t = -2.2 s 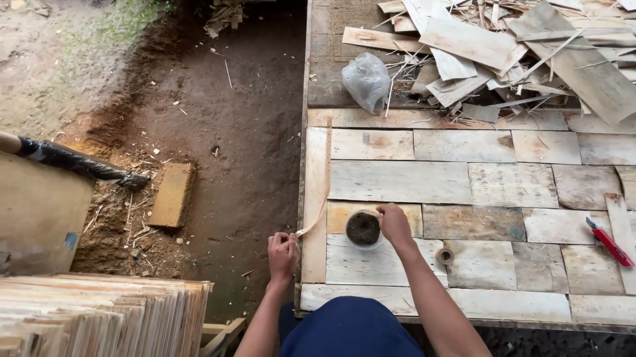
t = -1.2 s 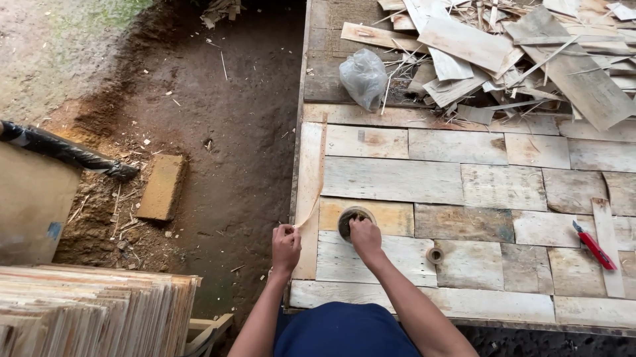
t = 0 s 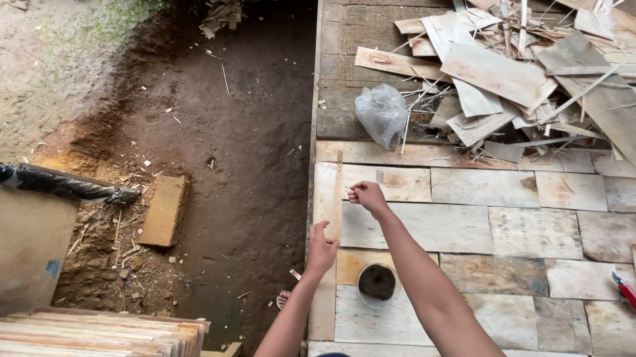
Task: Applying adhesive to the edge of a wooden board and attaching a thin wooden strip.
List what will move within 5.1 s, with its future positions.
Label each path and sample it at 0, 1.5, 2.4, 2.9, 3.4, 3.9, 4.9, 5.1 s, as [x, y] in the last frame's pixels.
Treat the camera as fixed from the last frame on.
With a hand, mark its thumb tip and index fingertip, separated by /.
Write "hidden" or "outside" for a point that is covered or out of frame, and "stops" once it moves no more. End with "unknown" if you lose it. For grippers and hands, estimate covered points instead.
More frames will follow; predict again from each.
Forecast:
right hand: [356, 190]/[351, 190] [337, 170]/[343, 178] [345, 156]/[359, 161] [337, 158]/[357, 153] [335, 164]/[356, 157] [337, 164]/[356, 160] [338, 173]/[349, 180] [334, 178]/[349, 183]

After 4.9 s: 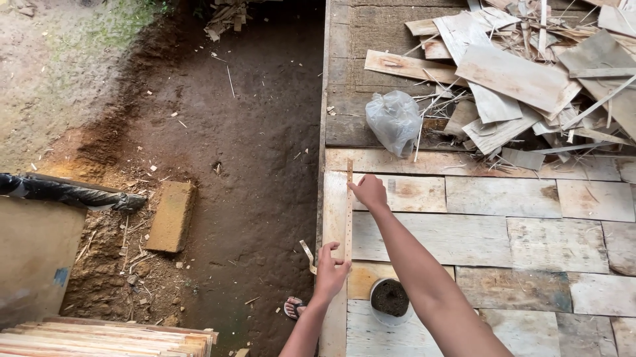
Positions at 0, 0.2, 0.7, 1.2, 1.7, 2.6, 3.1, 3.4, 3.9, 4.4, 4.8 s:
left hand: [348, 260]/[341, 245] [347, 259]/[340, 245] [349, 260]/[341, 246] [348, 263]/[340, 249] [349, 277]/[340, 259] [349, 283]/[339, 264] [349, 279]/[339, 260] stops
right hand: [348, 183]/[360, 190] [344, 188]/[360, 193] [344, 190]/[356, 194] [350, 193]/[365, 201] [384, 275]/[383, 270] [381, 293]/[384, 288] [363, 206]/[361, 205] [355, 189]/[357, 191] [347, 188]/[359, 189] [348, 189]/[359, 194] [347, 195]/[354, 204]

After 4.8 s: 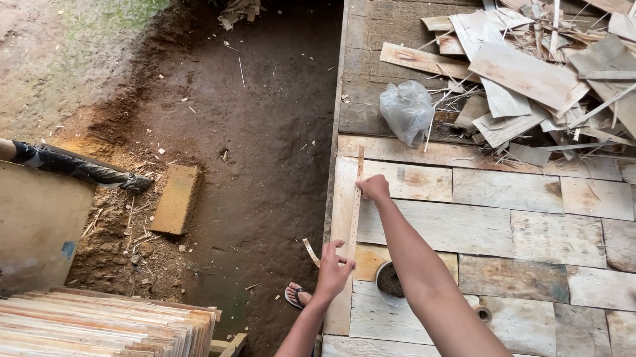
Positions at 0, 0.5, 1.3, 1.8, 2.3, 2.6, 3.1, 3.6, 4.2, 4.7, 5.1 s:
thin tan wooden strip: [356, 214] [356, 216] [356, 217] [357, 217] [357, 215] [357, 215] [357, 216] [356, 217] [357, 219] [358, 230] [357, 234]
left hand: [353, 261]/[346, 244] [351, 264]/[345, 246] [351, 266]/[345, 251] [353, 270]/[346, 253] [354, 270]/[347, 254] [353, 270]/[347, 254] [354, 270]/[347, 254] [354, 270]/[348, 255] [354, 272]/[349, 256] [351, 288]/[341, 276] [330, 309]/[333, 321]
right hand: [356, 183]/[362, 192] [355, 191]/[358, 196] [375, 179]/[372, 169] [375, 186]/[352, 166] [372, 192]/[355, 178] [373, 178]/[356, 162] [366, 193]/[353, 182] [362, 186]/[352, 176] [375, 205]/[373, 200] [397, 278]/[395, 269] [384, 294]/[387, 268]

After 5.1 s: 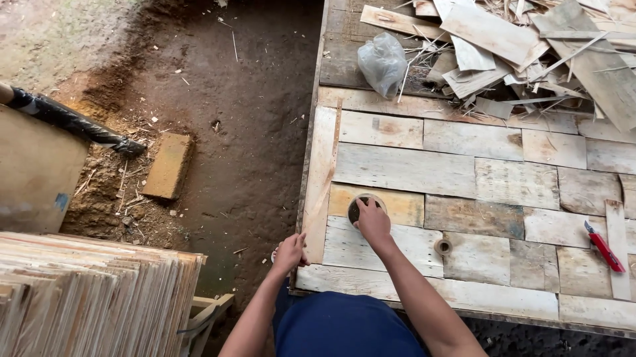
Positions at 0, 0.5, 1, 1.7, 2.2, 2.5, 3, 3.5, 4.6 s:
thin tan wooden strip: [332, 169] [331, 173] [332, 170] [333, 162] stops
left hand: [305, 234]/[307, 246] [282, 238]/[276, 250] [275, 248]/[269, 245] [326, 187]/[322, 178] [328, 182]/[327, 178] [333, 182]/[330, 174] [336, 183]/[331, 175] [337, 185]/[331, 177] [336, 189]/[331, 180]
right hand: [355, 223]/[358, 201] [357, 218]/[358, 204] [361, 213]/[361, 201] [355, 167]/[354, 166] [345, 145]/[344, 147] [337, 139]/[340, 142] [337, 146]/[339, 149] [337, 150]/[338, 156] [336, 143]/[338, 149]

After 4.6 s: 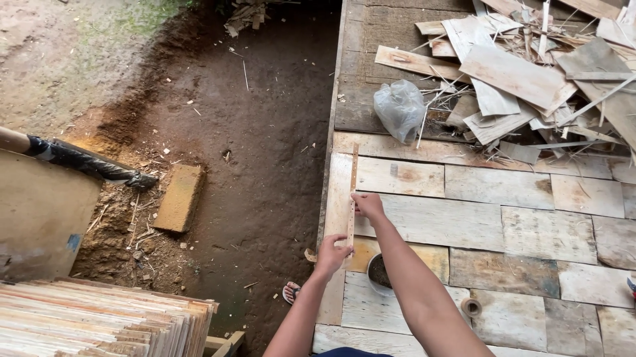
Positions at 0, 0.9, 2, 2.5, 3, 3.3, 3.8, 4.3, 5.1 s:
thin tan wooden strip: [352, 212] [352, 209] [351, 209] [353, 210] [351, 210] [351, 212] [352, 219] [352, 229] [348, 226]
left hand: [353, 248]/[347, 236] [354, 257]/[348, 247] [355, 261]/[347, 250] [354, 264]/[347, 251] [353, 264]/[347, 252] [354, 264]/[345, 251] [348, 276]/[339, 260] [326, 319]/[321, 310] [303, 276]/[302, 273]
right hand: [352, 195]/[354, 200] [352, 182]/[370, 184] [350, 192]/[372, 188] [347, 212]/[372, 203] [349, 199]/[372, 193] [347, 219]/[370, 207] [380, 261]/[387, 260] [381, 284]/[388, 258] [376, 271]/[380, 255]

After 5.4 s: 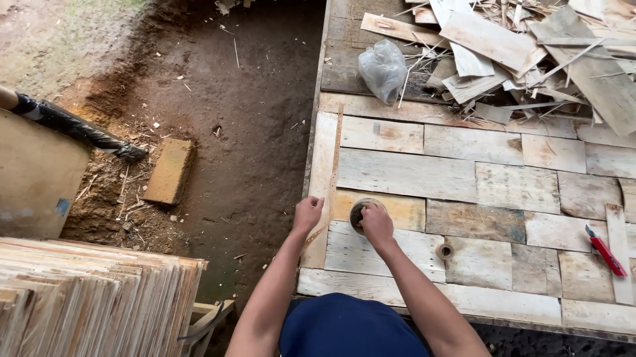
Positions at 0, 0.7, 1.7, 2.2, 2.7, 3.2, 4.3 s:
left hand: [326, 200]/[323, 204] [332, 205]/[332, 204] [332, 209]/[331, 205] [333, 211]/[332, 207] [334, 214]/[331, 210] [333, 214]/[330, 210] [333, 221]/[330, 214]
right hand: [360, 222]/[364, 208] [345, 173]/[344, 173] [336, 178]/[337, 180] [335, 181]/[339, 186] [335, 163]/[348, 161] [332, 175]/[346, 166] [329, 185]/[347, 170]

